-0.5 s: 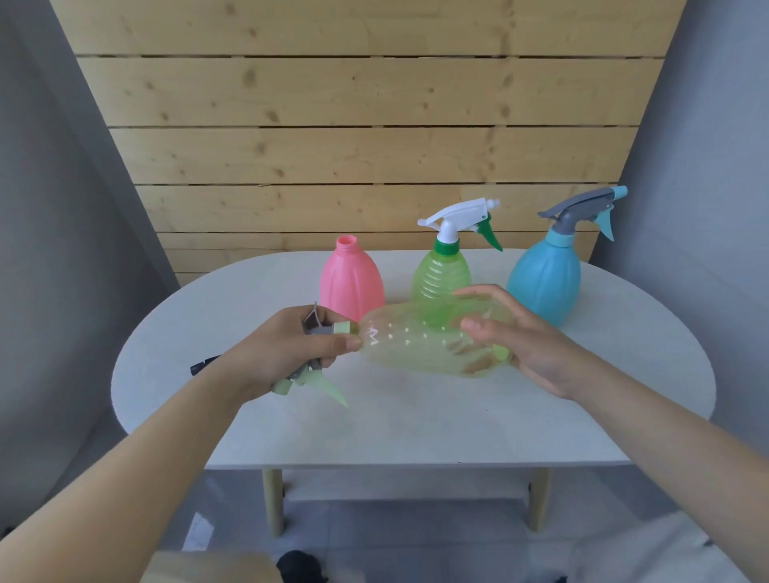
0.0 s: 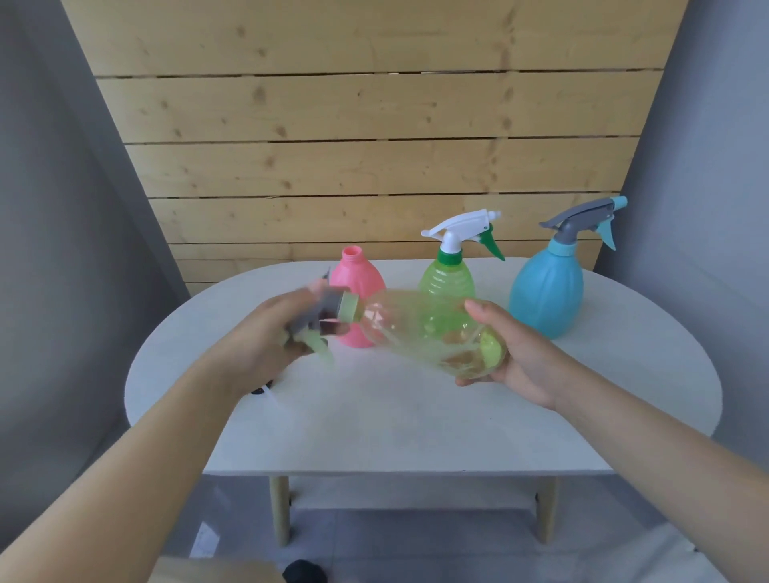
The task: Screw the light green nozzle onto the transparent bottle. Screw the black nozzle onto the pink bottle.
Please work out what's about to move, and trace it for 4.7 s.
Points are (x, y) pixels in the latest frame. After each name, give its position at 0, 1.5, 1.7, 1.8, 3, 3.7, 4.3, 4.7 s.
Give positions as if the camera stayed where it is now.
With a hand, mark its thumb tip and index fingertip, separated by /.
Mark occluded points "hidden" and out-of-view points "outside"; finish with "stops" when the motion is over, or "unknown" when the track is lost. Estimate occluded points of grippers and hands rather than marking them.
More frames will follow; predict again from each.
transparent bottle: (430, 331) (258, 297) (252, 295) stops
light green and gray nozzle: (317, 317) (234, 224) (230, 223) (233, 219) (229, 213) stops
pink bottle: (356, 284) (356, 284) (356, 284) (356, 284) (352, 296) (395, 311) (477, 342) (464, 353)
black nozzle: (261, 387) (261, 387) (261, 387) (261, 387) (264, 372) (245, 351) (289, 334) (325, 336)
left hand: (330, 285)/(356, 302) (271, 311)/(232, 272) (277, 310)/(228, 284) (285, 307)/(224, 280) (267, 374)/(248, 355) (268, 351)/(249, 337) (318, 335)/(302, 308) (359, 341)/(341, 312)
right hand: (465, 307)/(443, 309) (302, 273)/(283, 283) (298, 280)/(273, 288) (301, 282)/(271, 288) (331, 311)/(369, 272) (376, 335)/(385, 264) (480, 384)/(458, 305) (471, 392)/(445, 315)

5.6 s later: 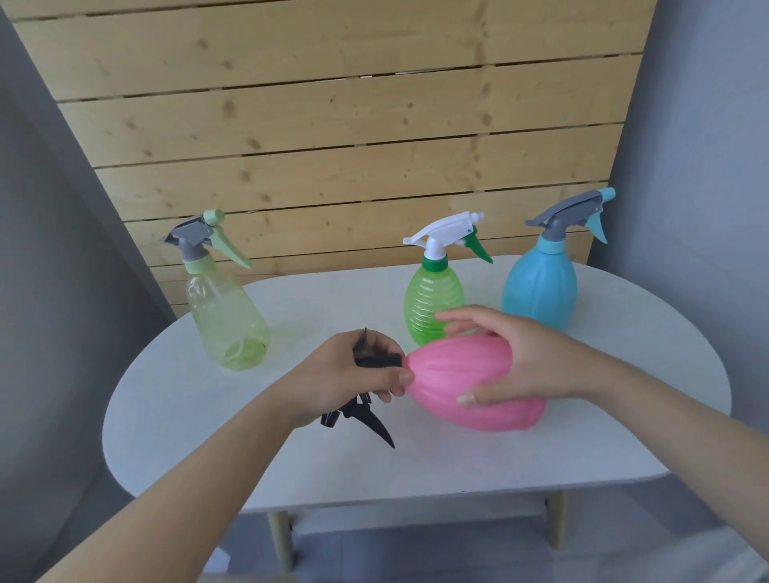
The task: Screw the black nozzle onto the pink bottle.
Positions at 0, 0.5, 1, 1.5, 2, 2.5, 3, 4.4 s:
pink bottle: (471, 380) (456, 350) (436, 351) (431, 340) (436, 352) (432, 351) (387, 346) (340, 313)
black nozzle: (364, 373) (338, 369) (326, 372) (324, 369) (325, 373) (319, 369) (283, 374) (333, 241)
left hand: (409, 378)/(401, 364) (388, 374)/(371, 349) (376, 371)/(362, 353) (371, 369)/(358, 351) (371, 365)/(360, 356) (375, 369)/(349, 351) (321, 318)/(325, 351) (344, 311)/(304, 268)
right hand: (456, 400)/(433, 317) (496, 286)/(455, 369) (473, 321)/(453, 341) (465, 339)/(449, 323) (461, 332)/(449, 311) (465, 345)/(444, 322) (382, 399)/(390, 299) (354, 310)/(361, 283)

